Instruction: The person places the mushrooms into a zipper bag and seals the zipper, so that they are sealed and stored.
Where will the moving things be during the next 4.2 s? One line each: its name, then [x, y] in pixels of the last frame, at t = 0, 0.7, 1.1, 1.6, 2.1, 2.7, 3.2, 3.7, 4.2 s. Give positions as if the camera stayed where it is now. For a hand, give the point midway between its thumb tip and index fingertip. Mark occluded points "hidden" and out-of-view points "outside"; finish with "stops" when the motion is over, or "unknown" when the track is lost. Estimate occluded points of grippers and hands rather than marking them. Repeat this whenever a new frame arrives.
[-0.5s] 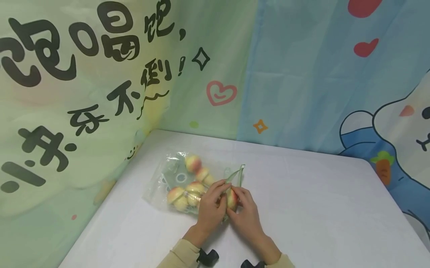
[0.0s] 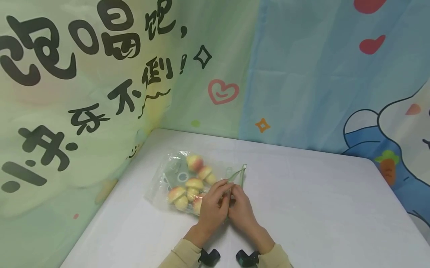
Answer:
clear zipper bag with green seal: [195, 185] [196, 187] [197, 189] [198, 191] [197, 194] stops
left hand: [234, 187] [236, 188] [236, 191] [251, 204] [250, 186] [246, 165] [242, 157] stops
right hand: [227, 194] [254, 186] [253, 184] [253, 172] [251, 168] [248, 167] [243, 182] [244, 217] [249, 233]

